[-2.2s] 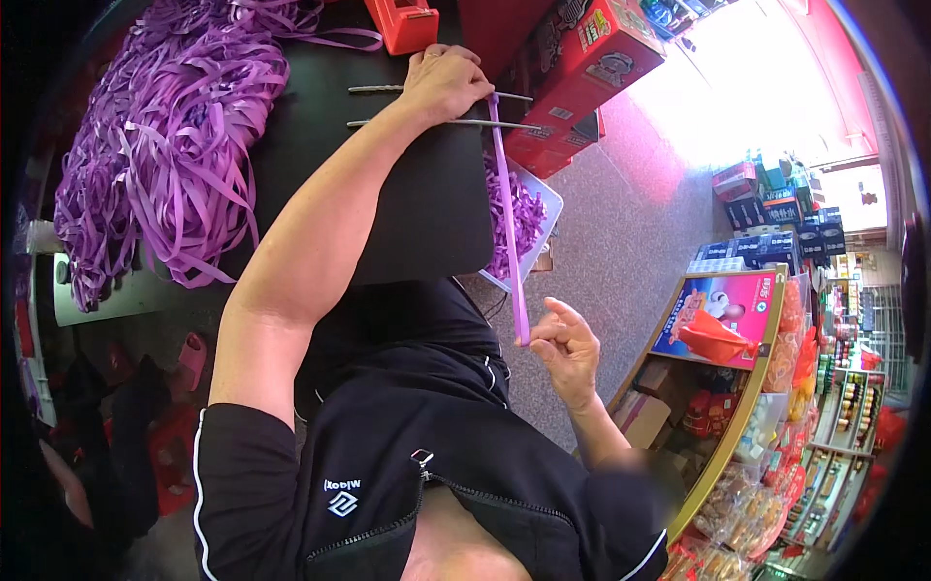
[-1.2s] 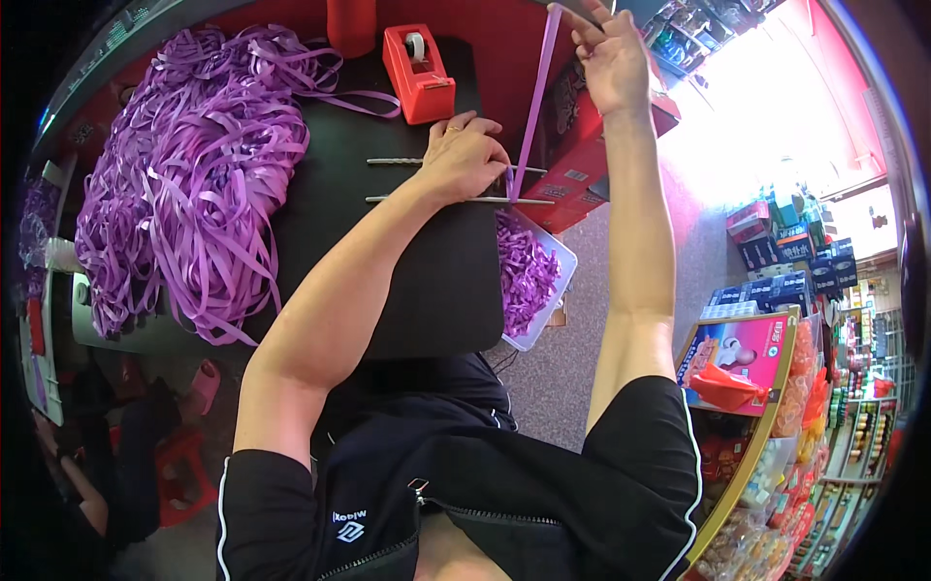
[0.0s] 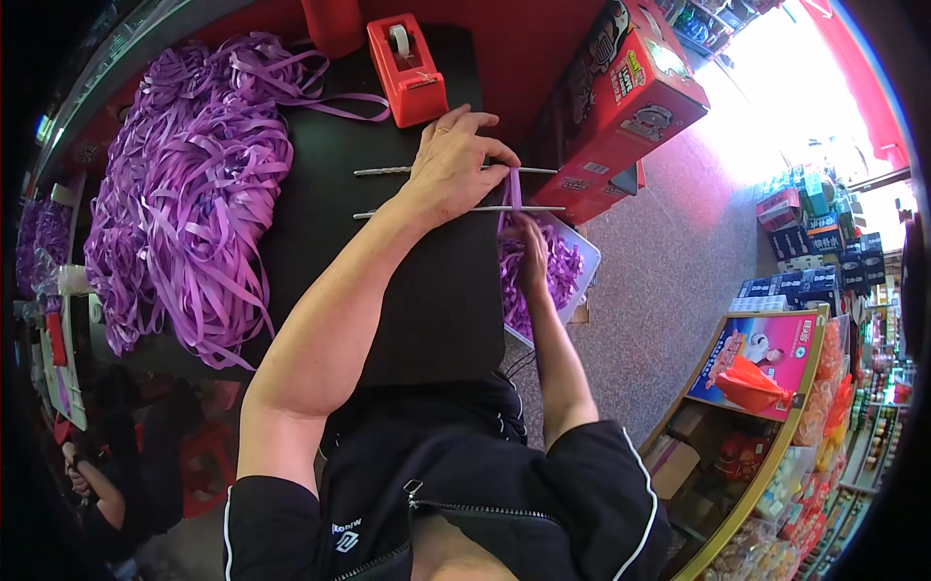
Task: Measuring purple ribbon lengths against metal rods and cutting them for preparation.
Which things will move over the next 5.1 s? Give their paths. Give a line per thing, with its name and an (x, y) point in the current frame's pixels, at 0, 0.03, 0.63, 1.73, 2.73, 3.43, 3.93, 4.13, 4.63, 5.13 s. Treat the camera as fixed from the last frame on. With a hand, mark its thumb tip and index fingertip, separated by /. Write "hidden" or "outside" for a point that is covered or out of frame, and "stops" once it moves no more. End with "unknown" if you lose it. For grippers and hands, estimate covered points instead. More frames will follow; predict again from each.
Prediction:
purple ribbon strip: (514, 196) (520, 195) (528, 238) (523, 166) (527, 189) stops
left hand: (505, 169)/(513, 161) (510, 170)/(517, 162) (512, 165)/(517, 158) (510, 168)/(509, 159) (505, 153)/(511, 139) (537, 174)/(531, 182) (481, 151)/(511, 157) (473, 147)/(509, 157) (497, 150)/(525, 153) (493, 149)/(524, 153)
right hand: (531, 220)/(516, 208) (538, 237)/(521, 224) (586, 342)/(561, 308) (566, 113)/(543, 97) (571, 217)/(552, 198) (575, 205)/(553, 194) (557, 201)/(555, 183) (519, 80)/(511, 70) (442, 38)/(448, 55) (462, 52)/(469, 68)

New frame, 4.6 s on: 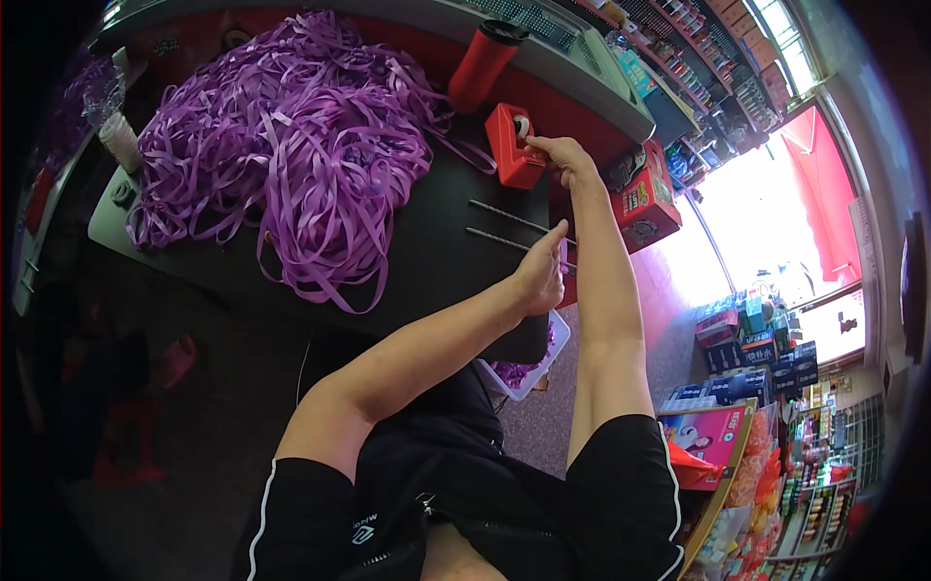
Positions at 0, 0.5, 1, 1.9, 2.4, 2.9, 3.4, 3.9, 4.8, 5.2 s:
left hand: (561, 218)/(558, 229) (558, 217)/(557, 228) (562, 213)/(579, 217) (554, 217)/(581, 223) (550, 215)/(574, 222) (566, 231)/(571, 230) (561, 238)/(566, 241) (561, 237)/(569, 238) unknown
right hand: (527, 133)/(524, 145) (544, 149)/(544, 161) (536, 165)/(532, 172) (534, 165)/(526, 171) (536, 176)/(529, 180) (579, 241)/(570, 248) (579, 245)/(565, 249) (580, 251)/(571, 247) (555, 248)/(561, 250) (561, 244)/(567, 256)

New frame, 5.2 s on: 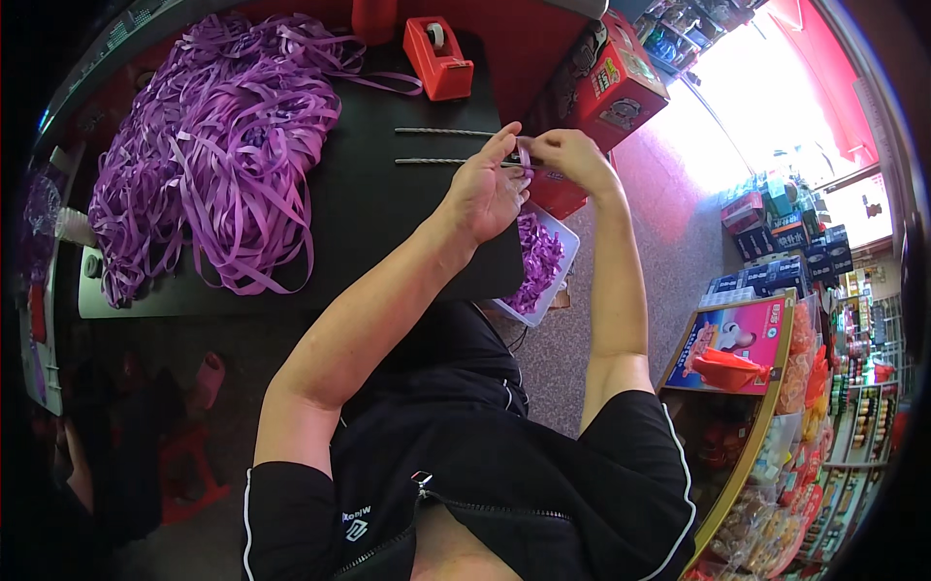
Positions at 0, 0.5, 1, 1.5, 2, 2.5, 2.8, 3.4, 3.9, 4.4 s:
left hand: (509, 133)/(521, 124) (502, 136)/(515, 131) (506, 137)/(519, 130) (505, 136)/(521, 129) (493, 130)/(521, 130) (488, 132)/(516, 131) unknown
right hand: (526, 148)/(541, 160) (516, 164)/(501, 153) (525, 162)/(514, 160) (553, 148)/(525, 161) (544, 153)/(536, 158) (516, 159)/(506, 160) (512, 155)/(503, 157) (548, 145)/(554, 146) (531, 149)/(535, 151) (541, 153)/(542, 157)

